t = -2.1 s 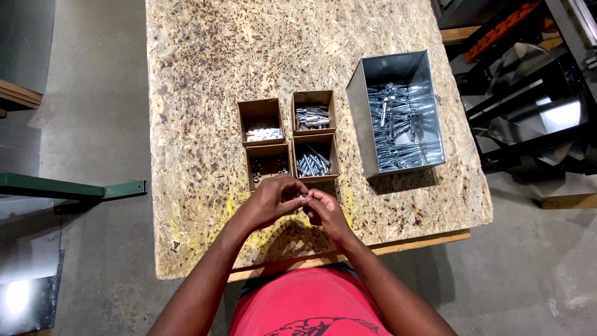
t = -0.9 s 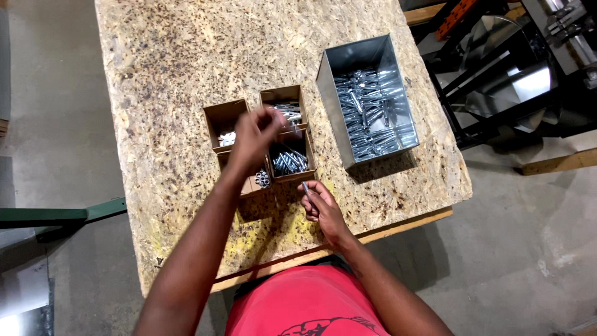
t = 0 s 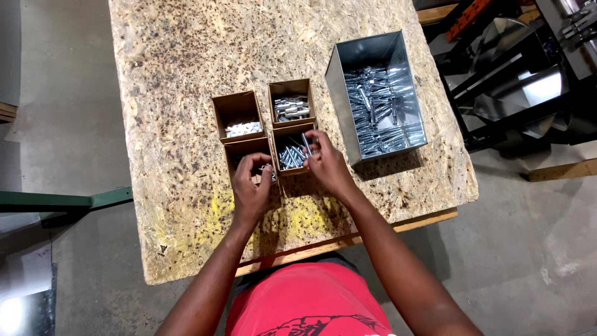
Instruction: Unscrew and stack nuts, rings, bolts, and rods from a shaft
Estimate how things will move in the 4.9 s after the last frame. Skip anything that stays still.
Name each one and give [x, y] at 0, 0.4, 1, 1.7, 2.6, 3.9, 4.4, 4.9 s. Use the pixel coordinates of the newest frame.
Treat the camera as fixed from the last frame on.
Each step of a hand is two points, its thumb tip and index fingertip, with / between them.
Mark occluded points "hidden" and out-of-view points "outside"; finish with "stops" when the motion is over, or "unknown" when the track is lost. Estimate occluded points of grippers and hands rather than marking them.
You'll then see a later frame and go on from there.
steel bolt: hidden hidden hidden [379, 123] [280, 198] [275, 202] [280, 194] [282, 191]
metal sleeve: hidden hidden hidden [379, 123] [280, 198] [275, 202] [280, 194] [282, 191]
left hand: [267, 167]/[268, 159] [268, 183]/[270, 175] [285, 210]/[288, 204] [294, 205]/[298, 198] [276, 196]/[275, 199] [266, 201]/[266, 206] [270, 195]/[272, 197] [272, 200]/[280, 195]
right hand: [311, 159]/[308, 133] [302, 159]/[297, 143] [374, 120]/[376, 114] [364, 125]/[368, 121] [280, 204]/[282, 201] [276, 196]/[269, 189] [279, 188]/[271, 184] [287, 186]/[277, 181]

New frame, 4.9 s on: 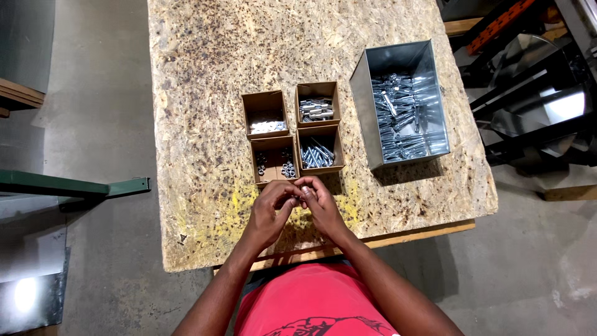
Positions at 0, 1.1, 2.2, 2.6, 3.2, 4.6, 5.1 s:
steel bolt: [303, 191] [301, 185] [302, 186] [304, 185] [329, 183] hidden hidden
metal sleeve: [303, 191] [301, 185] [302, 186] [304, 185] [326, 152] hidden hidden
left hand: [293, 199]/[302, 194] [296, 183]/[296, 180] [299, 178]/[299, 174] [285, 129]/[287, 110] [327, 145]/[329, 146] [288, 178]/[291, 173] [307, 196]/[311, 191]
right hand: [307, 187]/[297, 181] [305, 184]/[295, 184] [305, 185]/[295, 184] [310, 184]/[301, 185] [339, 172]/[328, 176] [324, 155]/[319, 149] [391, 131]/[393, 126]

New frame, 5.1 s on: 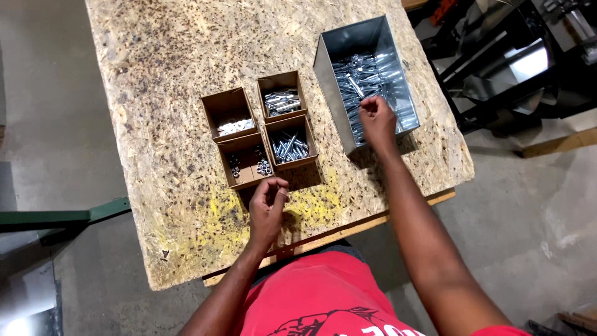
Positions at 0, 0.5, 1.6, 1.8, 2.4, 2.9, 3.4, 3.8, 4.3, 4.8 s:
steel bolt: hidden hidden [297, 180] [296, 183] [284, 187] [285, 185] [272, 181] [266, 163] [265, 158] [264, 158]
metal sleeve: hidden hidden [296, 180] [294, 183] [284, 187] [285, 185] [272, 181] [266, 163] stops
steel hex nut: hidden hidden [283, 182] [279, 187] [280, 187] [281, 184] [270, 181] [264, 163] [262, 157] hidden
left hand: [283, 189]/[286, 183] [295, 201]/[299, 197] [282, 186]/[282, 178] [278, 191]/[278, 188] [270, 182]/[276, 192] [276, 184]/[277, 185] [262, 171]/[263, 176] [253, 160]/[258, 156] [258, 162]/[260, 150] [254, 153]/[258, 158]
right hand: [360, 112]/[361, 106] [355, 99]/[360, 103] [312, 181]/[308, 177] [309, 186]/[309, 179] [284, 189]/[277, 195] [284, 185]/[279, 191] [273, 181]/[268, 186] [272, 165]/[265, 170] [271, 159]/[267, 164] [269, 159]/[266, 164]

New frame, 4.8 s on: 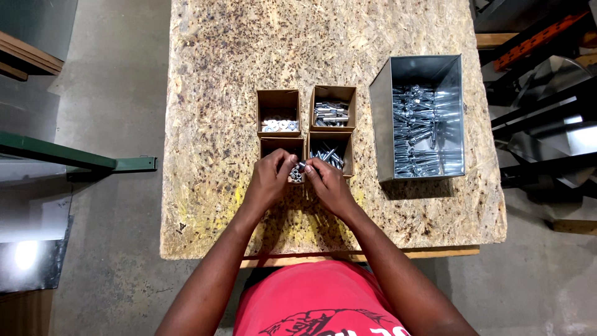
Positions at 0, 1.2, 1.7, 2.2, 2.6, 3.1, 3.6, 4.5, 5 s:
steel bolt: [303, 166] [310, 180] [313, 181] [325, 180] [333, 187] [338, 153] hidden hidden hidden
metal sleeve: [304, 167] [310, 180] [313, 181] [323, 171] [332, 100] hidden hidden hidden hidden
left hand: [295, 159]/[297, 164] [300, 164]/[301, 154] [281, 128]/[269, 104] [323, 174]/[323, 164] [325, 97]/[321, 81] [289, 151]/[290, 142] [296, 178]/[300, 174] [302, 203]/[308, 201] [299, 205]/[305, 204]
right hand: [308, 168]/[303, 172] [313, 179]/[308, 186] [316, 181]/[309, 180] [331, 173]/[330, 168] [336, 187]/[336, 181] [338, 172]/[335, 161] [335, 165]/[329, 155] [418, 147]/[412, 141] [415, 148]/[413, 141]

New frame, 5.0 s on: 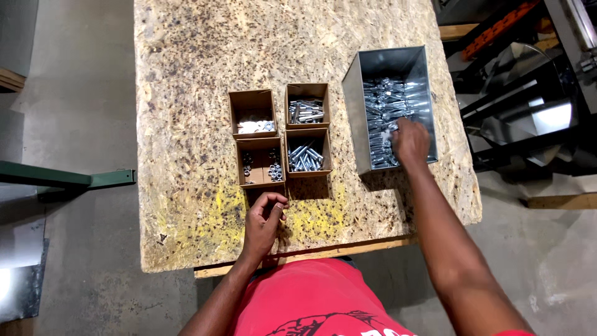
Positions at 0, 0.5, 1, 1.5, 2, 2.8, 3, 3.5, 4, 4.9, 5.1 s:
steel bolt: [392, 132] [298, 193] [282, 196] [275, 197] [277, 193] [277, 169] [276, 169] [283, 160] [284, 182] [313, 181] [317, 185]
metal sleeve: [392, 132] [298, 193] [282, 196] [275, 197] [277, 193] [277, 169] [276, 169] [283, 160] [284, 182] [311, 174] [311, 126]
steel hex nut: hidden [296, 193] [281, 196] [278, 194] [275, 193] hidden hidden hidden hidden hidden hidden
left hand: [280, 201]/[286, 199] [289, 202]/[292, 191] [281, 201]/[281, 195] [275, 198]/[272, 201] [269, 192]/[272, 193] [258, 169]/[265, 179] [263, 171]/[264, 150] [246, 160]/[245, 144] [278, 183]/[282, 169] [309, 174]/[312, 165] [309, 118]/[307, 111]
right hand: [390, 136]/[388, 130] [302, 193]/[293, 190] [286, 195]/[277, 203] [277, 198]/[271, 200] [279, 195]/[276, 193] [279, 172]/[276, 170] [279, 172]/[277, 169] [286, 166]/[283, 164] [282, 180]/[278, 178] [318, 174]/[313, 170] [319, 181]/[312, 180]

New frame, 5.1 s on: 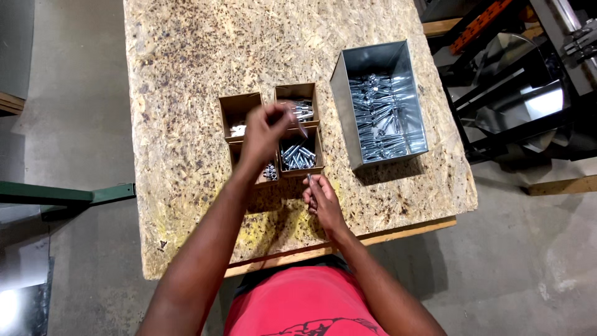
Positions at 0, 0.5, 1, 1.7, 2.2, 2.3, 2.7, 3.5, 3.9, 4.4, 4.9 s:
steel bolt with sleeve and nut: hidden hidden hidden hidden hidden [381, 134] [306, 198] [291, 202] [275, 197] stops
left hand: [296, 119]/[295, 113] [271, 150]/[265, 142] [274, 183]/[273, 176] [288, 206]/[290, 203] [287, 209]/[288, 206] [288, 206]/[289, 202] [300, 198]/[304, 188] [275, 194]/[270, 208] [268, 197]/[269, 194] [264, 200]/[267, 188] [259, 189]/[264, 185]
right hand: [313, 180]/[306, 180] [307, 191]/[302, 182] [306, 156]/[305, 136] [391, 135]/[386, 127] [387, 150]/[386, 145] [379, 144]/[382, 144] [312, 194]/[301, 202] [280, 203]/[279, 203] [271, 192]/[271, 206] stops

